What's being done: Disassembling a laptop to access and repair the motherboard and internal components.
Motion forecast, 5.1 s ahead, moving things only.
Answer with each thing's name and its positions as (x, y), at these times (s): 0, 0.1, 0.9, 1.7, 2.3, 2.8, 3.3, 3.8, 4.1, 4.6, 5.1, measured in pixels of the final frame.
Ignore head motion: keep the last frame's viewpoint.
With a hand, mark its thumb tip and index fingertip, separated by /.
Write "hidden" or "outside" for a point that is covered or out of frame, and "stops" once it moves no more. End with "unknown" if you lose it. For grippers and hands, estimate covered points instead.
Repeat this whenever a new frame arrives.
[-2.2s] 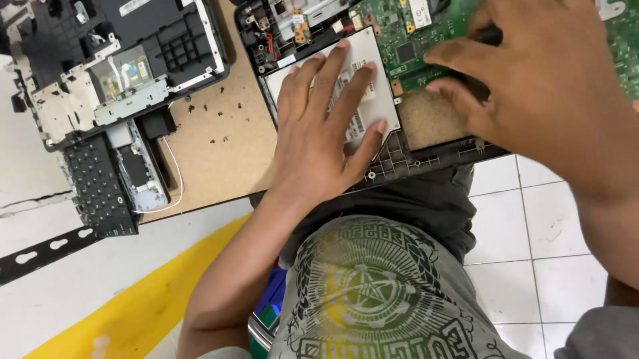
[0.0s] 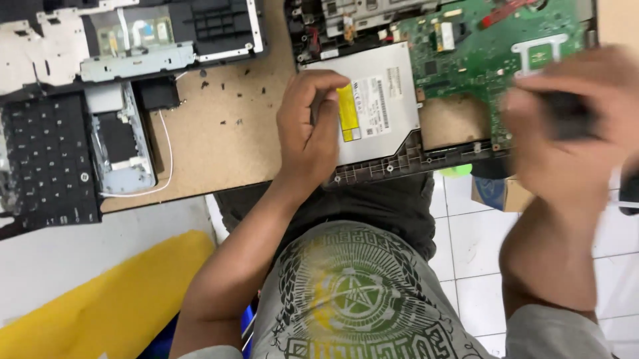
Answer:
open Toshiba laptop with exposed motherboard: (434, 65) (434, 65) (434, 65) (428, 22) (434, 24) (433, 23) (429, 26) (414, 22) (412, 28) (409, 36) (433, 31)
small black handheld tool: (569, 115) (500, 92) (581, 74) (486, 170) (505, 160) (532, 159) (558, 153) (561, 140) (542, 147) (513, 154) (492, 159)
left hand: (329, 94)/(348, 86) (333, 93)/(350, 86) (342, 101)/(358, 94) (380, 203)/(383, 133) (362, 174)/(384, 148) (369, 170)/(386, 133) (369, 160)/(388, 117) (370, 151)/(389, 117) (370, 166)/(379, 136) (366, 198)/(363, 159) (146, 141)/(128, 123)
right hand: (579, 95)/(570, 100) (462, 80)/(467, 72) (549, 58)/(601, 23) (465, 173)/(456, 144) (486, 163)/(479, 147) (501, 164)/(486, 145) (491, 164)/(493, 139) (493, 147)/(497, 125) (485, 157)/(491, 134) (481, 166)/(477, 145) (463, 175)/(462, 148)

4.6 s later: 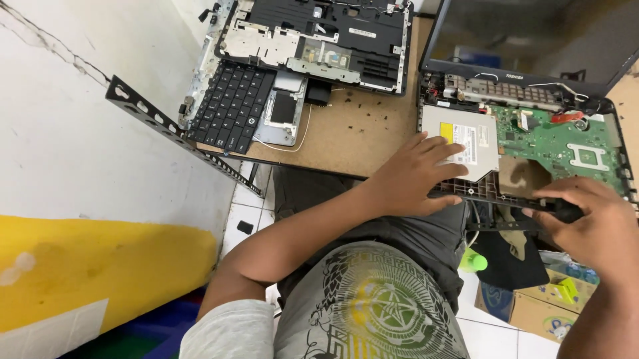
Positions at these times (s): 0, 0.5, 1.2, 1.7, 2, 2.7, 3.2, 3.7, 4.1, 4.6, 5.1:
open Toshiba laptop with exposed motherboard: (514, 108) (518, 119) (530, 116) (529, 112) (528, 111) (537, 109) (533, 112) (533, 112) (531, 112) (546, 121) (578, 135)
black laptop palmrest cover: (318, 40) (318, 40) (318, 40) (318, 40) (318, 40) (320, 30) outside outside outside outside (414, 74)
small black handheld tool: (566, 210) (544, 217) (530, 217) (533, 214) (533, 213) (538, 214) (533, 214) (533, 214) (532, 214) (543, 217) (588, 223)
left hand: (458, 200)/(464, 171) (330, 106)/(325, 92) (314, 119)/(303, 95) (322, 110)/(311, 82) (336, 104)/(331, 72) (328, 76)/(336, 61) outside outside outside outside (355, 52)/(357, 30)
right hand: (538, 216)/(538, 198) (517, 226)/(521, 204) (512, 224)/(514, 203) (512, 220)/(511, 198) (512, 219)/(511, 199) (518, 216)/(513, 200) (511, 219)/(510, 201) (509, 220)/(509, 201) (509, 219)/(511, 201) (511, 219)/(517, 205) (555, 205)/(559, 201)

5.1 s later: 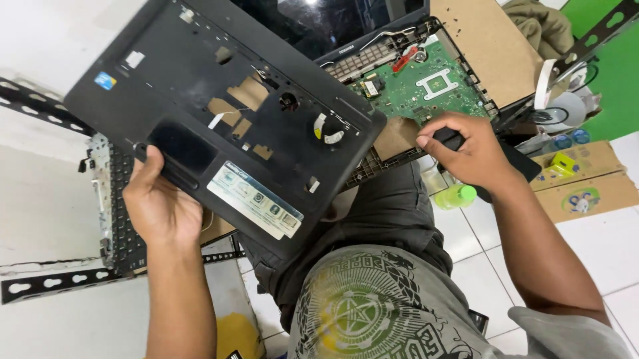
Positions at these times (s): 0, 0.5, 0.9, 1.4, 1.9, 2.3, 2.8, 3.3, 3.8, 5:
open Toshiba laptop with exposed motherboard: (384, 80) (376, 90) (369, 93) (369, 93) (370, 91) (371, 92) (368, 95) (362, 90) (355, 82) (307, 48)
black laptop palmrest cover: (230, 120) (184, 125) (122, 130) (17, 138) (49, 121) (115, 120) (158, 136) (166, 140) stops
small black handheld tool: (449, 139) (452, 135) (452, 132) (452, 133) (452, 133) (449, 134) (434, 157) (427, 156) (435, 143) (426, 11)
left hand: (154, 147)/(150, 126) (113, 163)/(111, 143) unknown
right hand: (417, 140)/(418, 135) (424, 131)/(426, 135) (425, 129)/(428, 128) (425, 130)/(427, 129) (425, 129)/(427, 129) (424, 129)/(426, 131) (408, 173)/(407, 151) (412, 161)/(405, 151) (414, 145)/(405, 140) (382, 41)/(386, 20)

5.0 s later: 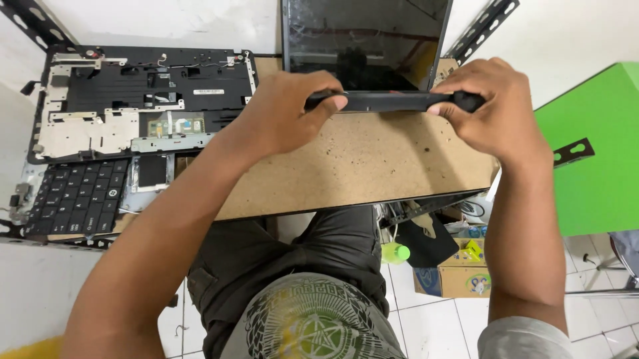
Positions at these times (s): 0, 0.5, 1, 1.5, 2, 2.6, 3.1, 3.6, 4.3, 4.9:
open Toshiba laptop with exposed motherboard: (367, 85) (368, 81) (368, 92) (373, 102) (372, 112) (369, 118) (368, 113) (368, 112) (375, 112) (375, 112)
small black handheld tool: (467, 101) (469, 93) (463, 130) (436, 186) (408, 205) (405, 210) (398, 208) (440, 159) (479, 143) (459, 145)
left hand: (345, 99)/(341, 93) (342, 94)/(340, 88) (341, 139)/(342, 123) (333, 204)/(332, 181) (327, 224)/(325, 201) (327, 223)/(326, 202) (320, 212)/(322, 192) (325, 212)/(322, 193) (333, 209)/(324, 188) (331, 200)/(319, 179)
right hand: (425, 107)/(433, 93) (427, 102)/(435, 87) (426, 137)/(428, 132) (409, 194)/(407, 190) (396, 215)/(392, 213) (396, 216)/(390, 213) (387, 209)/(382, 208) (415, 157)/(413, 150) (463, 133)/(470, 126) (468, 121)/(464, 120)

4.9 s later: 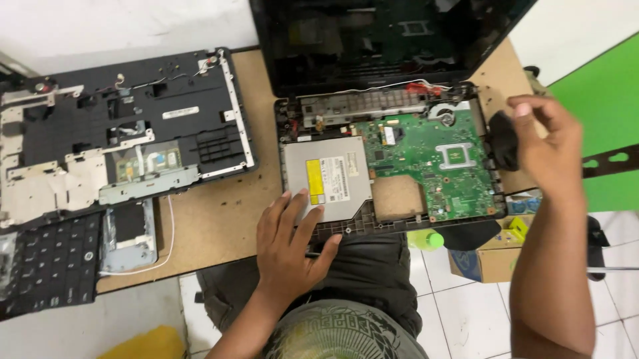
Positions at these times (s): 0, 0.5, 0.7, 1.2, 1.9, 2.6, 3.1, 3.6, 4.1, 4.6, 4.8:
left hand: (337, 236)/(321, 211) (312, 230)/(277, 203) (303, 229)/(269, 198) (291, 223)/(275, 199) (289, 222)/(285, 209) (283, 219)/(281, 208) (283, 219)/(283, 209) (284, 220)/(283, 212) (284, 224)/(284, 214) (278, 231)/(278, 218) (276, 228)/(275, 217)
right hand: (519, 107)/(512, 105) (508, 84)/(509, 86) (495, 95)/(499, 90) (486, 99)/(489, 93) (486, 97)/(486, 94) (488, 97)/(488, 95) (484, 104)/(487, 96) (495, 97)/(495, 90) (482, 97)/(483, 94) (486, 92)/(486, 90) (485, 89)/(487, 86)

